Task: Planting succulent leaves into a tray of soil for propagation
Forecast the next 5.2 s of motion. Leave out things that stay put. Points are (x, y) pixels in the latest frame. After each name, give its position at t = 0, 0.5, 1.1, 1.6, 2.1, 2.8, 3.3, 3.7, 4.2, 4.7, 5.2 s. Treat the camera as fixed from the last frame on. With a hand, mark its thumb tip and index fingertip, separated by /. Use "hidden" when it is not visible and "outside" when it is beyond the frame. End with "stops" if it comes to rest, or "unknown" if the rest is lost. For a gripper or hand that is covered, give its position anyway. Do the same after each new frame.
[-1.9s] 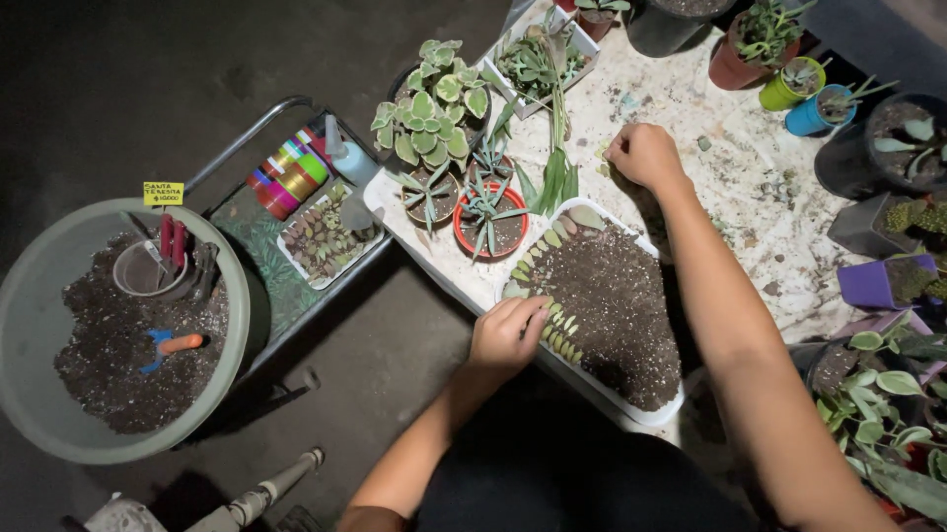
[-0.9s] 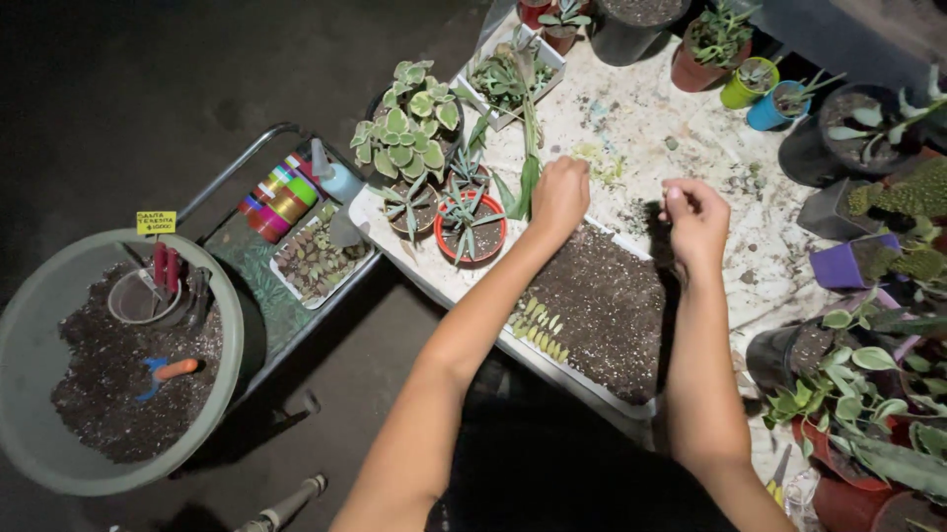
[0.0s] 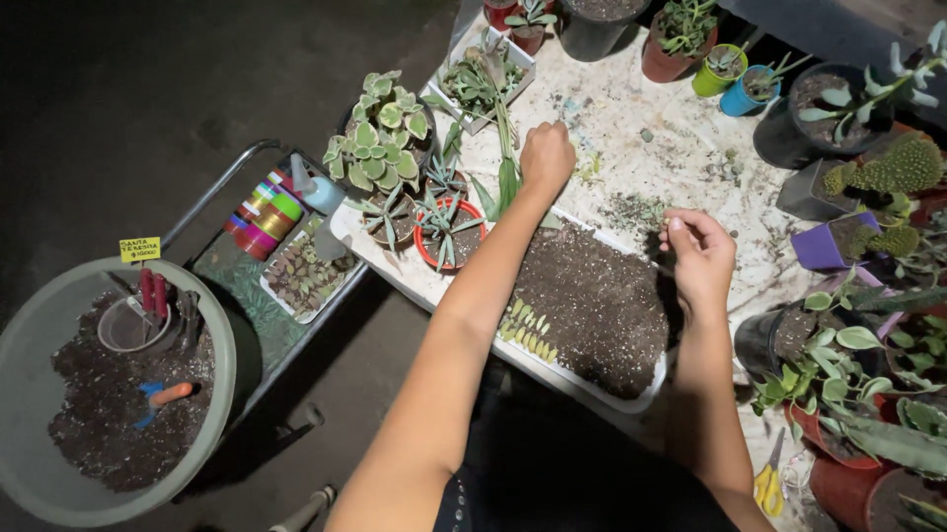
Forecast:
small green succulent leaf: hidden (572, 300) (545, 320) (540, 329) (539, 334) stops
small green succulent leaf: hidden hidden hidden hidden (530, 335) (547, 329) (550, 328) (547, 345) stops
left hand: (562, 145)/(563, 142) (546, 230)/(547, 219) (496, 322)/(493, 314) (511, 324)/(509, 313) (534, 330)/(527, 315) (508, 318)/(500, 305) (505, 318)/(497, 304) (494, 318)/(486, 304) (493, 329)/(492, 317) (487, 324)/(484, 313) (485, 324)/(482, 313)
right hand: (676, 218)/(672, 210) (584, 297)/(579, 290) (557, 337)/(556, 312) (552, 338)/(554, 311) (537, 334)/(537, 316) (558, 338)/(553, 321) (555, 342)/(552, 306) (577, 299)/(578, 270) (608, 168)/(603, 169) (592, 169)/(591, 166) (595, 173)/(594, 165)

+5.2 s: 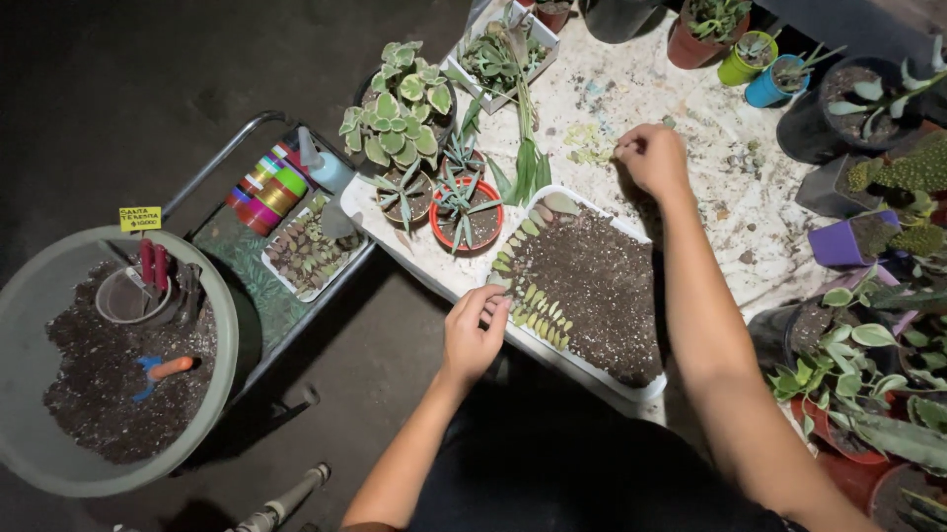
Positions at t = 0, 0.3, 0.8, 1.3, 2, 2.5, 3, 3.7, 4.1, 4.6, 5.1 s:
small pale green succulent leaf: hidden hidden hidden hidden (619, 141) (632, 152) (629, 274) (618, 305) (600, 315) (578, 341) (577, 339)
left hand: (506, 302)/(503, 291) (568, 259)/(559, 243) (574, 250)/(576, 242) (519, 278)/(520, 268) (514, 283)/(515, 274) (512, 287)/(511, 277) (599, 319)/(602, 313) (599, 327)/(603, 320) (590, 326)/(592, 320) (531, 308)/(530, 299) (545, 315)/(545, 308)
right hand: (620, 153)/(620, 145) (599, 209)/(601, 196) (624, 194)/(620, 189) (618, 156)/(620, 161) (626, 137)/(633, 122) (635, 150)/(639, 143) (634, 276)/(637, 281) (626, 296)/(645, 286) (604, 304)/(610, 299) (579, 346)/(579, 341) (578, 343)/(589, 341)

